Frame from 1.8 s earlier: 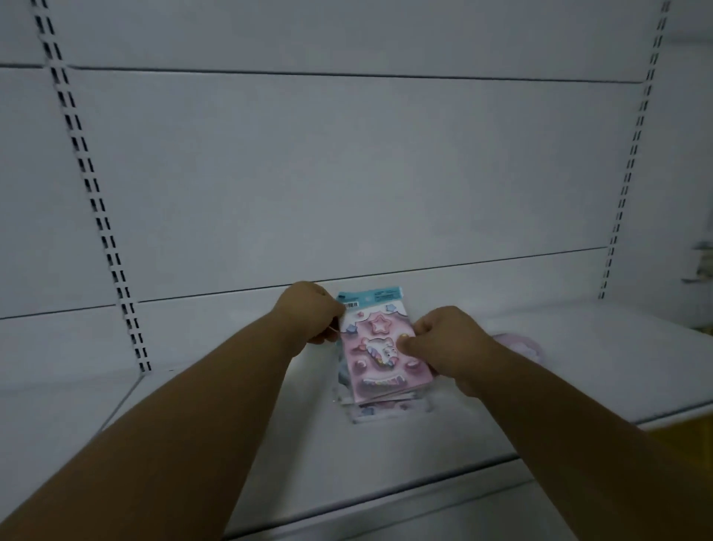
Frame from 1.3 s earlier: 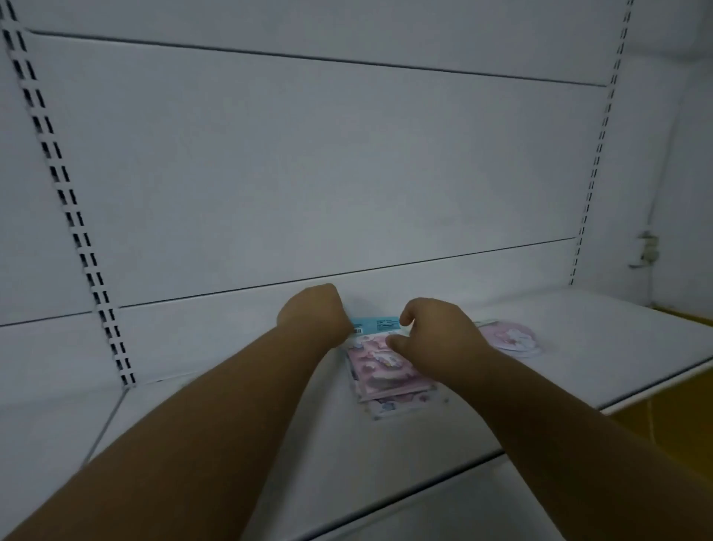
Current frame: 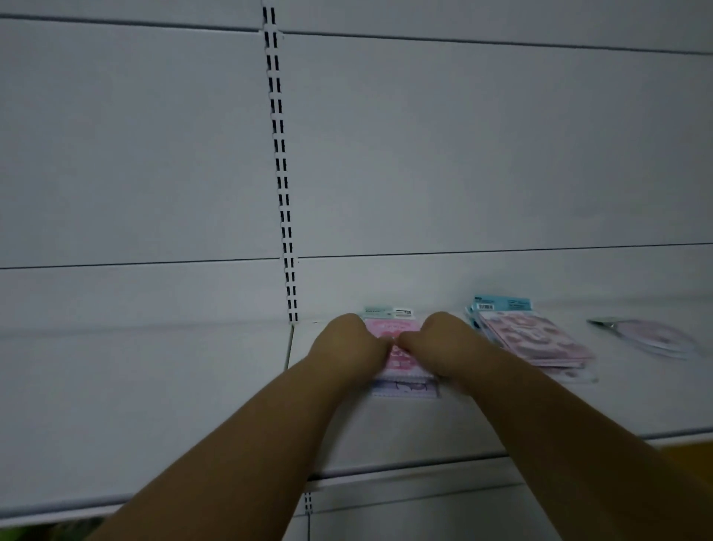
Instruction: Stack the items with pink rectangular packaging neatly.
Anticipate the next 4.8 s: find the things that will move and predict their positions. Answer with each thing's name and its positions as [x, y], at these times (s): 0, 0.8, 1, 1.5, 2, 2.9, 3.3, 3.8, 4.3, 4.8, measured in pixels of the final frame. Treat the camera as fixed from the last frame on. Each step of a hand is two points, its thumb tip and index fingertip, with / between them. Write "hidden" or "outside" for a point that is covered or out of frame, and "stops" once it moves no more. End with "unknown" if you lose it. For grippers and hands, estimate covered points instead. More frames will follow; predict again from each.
pink rectangular Fashion Grace packs: [397, 352] [394, 333] [394, 338] [394, 340] [393, 339] [386, 350] stops
left hand: [389, 336]/[379, 346] [398, 325]/[380, 288] [394, 325]/[382, 294] [383, 358]/[378, 316] [379, 365]/[370, 324] [366, 332]/[341, 355] [365, 371]/[347, 381] [361, 375]/[346, 381] stops
right hand: [394, 333]/[408, 338] [402, 307]/[408, 276] [399, 311]/[402, 287] [405, 349]/[401, 320] [406, 357]/[405, 335] [396, 324]/[420, 355] [414, 379]/[429, 382] [414, 374]/[426, 382] [413, 369]/[433, 379] [415, 378]/[428, 380]

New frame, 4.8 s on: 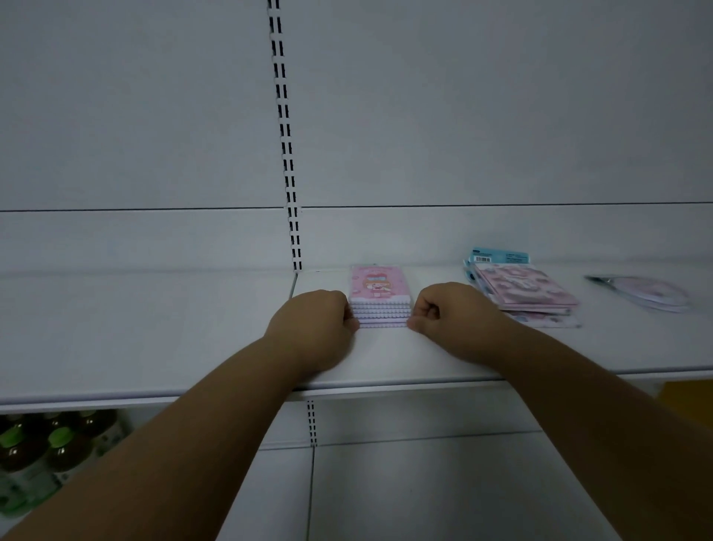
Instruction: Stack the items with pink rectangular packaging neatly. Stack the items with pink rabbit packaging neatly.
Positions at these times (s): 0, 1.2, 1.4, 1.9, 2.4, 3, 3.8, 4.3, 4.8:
pink rabbit packs with blue headers: [520, 288] [520, 288] [520, 288] [520, 288] [520, 288] [530, 286] [556, 263] [543, 266] [523, 273]
left hand: [355, 312]/[342, 319] [353, 282]/[353, 292] [352, 281]/[357, 295] [350, 289]/[352, 297] [372, 252]/[373, 250] [501, 272]/[485, 285] [543, 257]/[528, 241] [521, 274]/[506, 248] [502, 274]/[494, 286]
right hand: [405, 318]/[418, 320] [406, 280]/[407, 293] [407, 282]/[409, 292] [412, 292]/[412, 292] [456, 265]/[455, 267] [542, 272]/[556, 287] [549, 251]/[546, 241] [557, 271]/[543, 260] [540, 270]/[540, 286]

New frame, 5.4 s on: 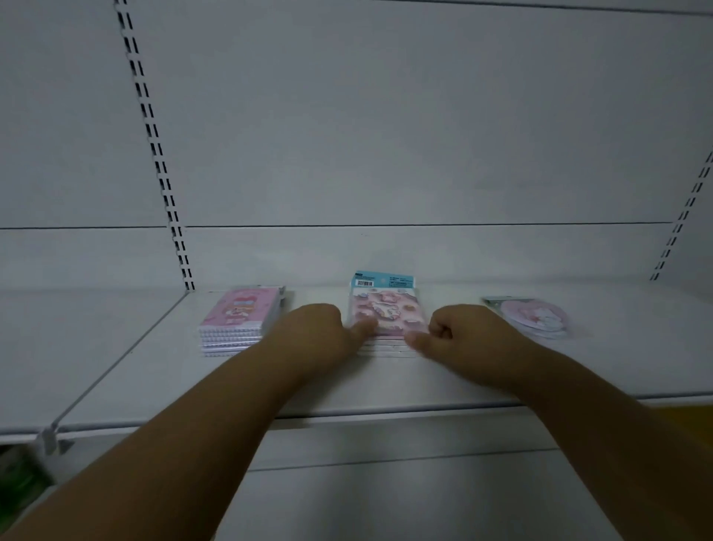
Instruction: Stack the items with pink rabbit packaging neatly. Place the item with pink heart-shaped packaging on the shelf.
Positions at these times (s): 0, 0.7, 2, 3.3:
pink heart-shaped packs: [531, 316] [531, 316] [533, 316] [540, 328]
left hand: [373, 315]/[335, 340] [360, 336]/[340, 346] [538, 326]/[511, 309] [537, 335]/[526, 332]
right hand: [406, 330]/[441, 347] [417, 338]/[436, 347] [584, 327]/[586, 312] [597, 345]/[592, 338]

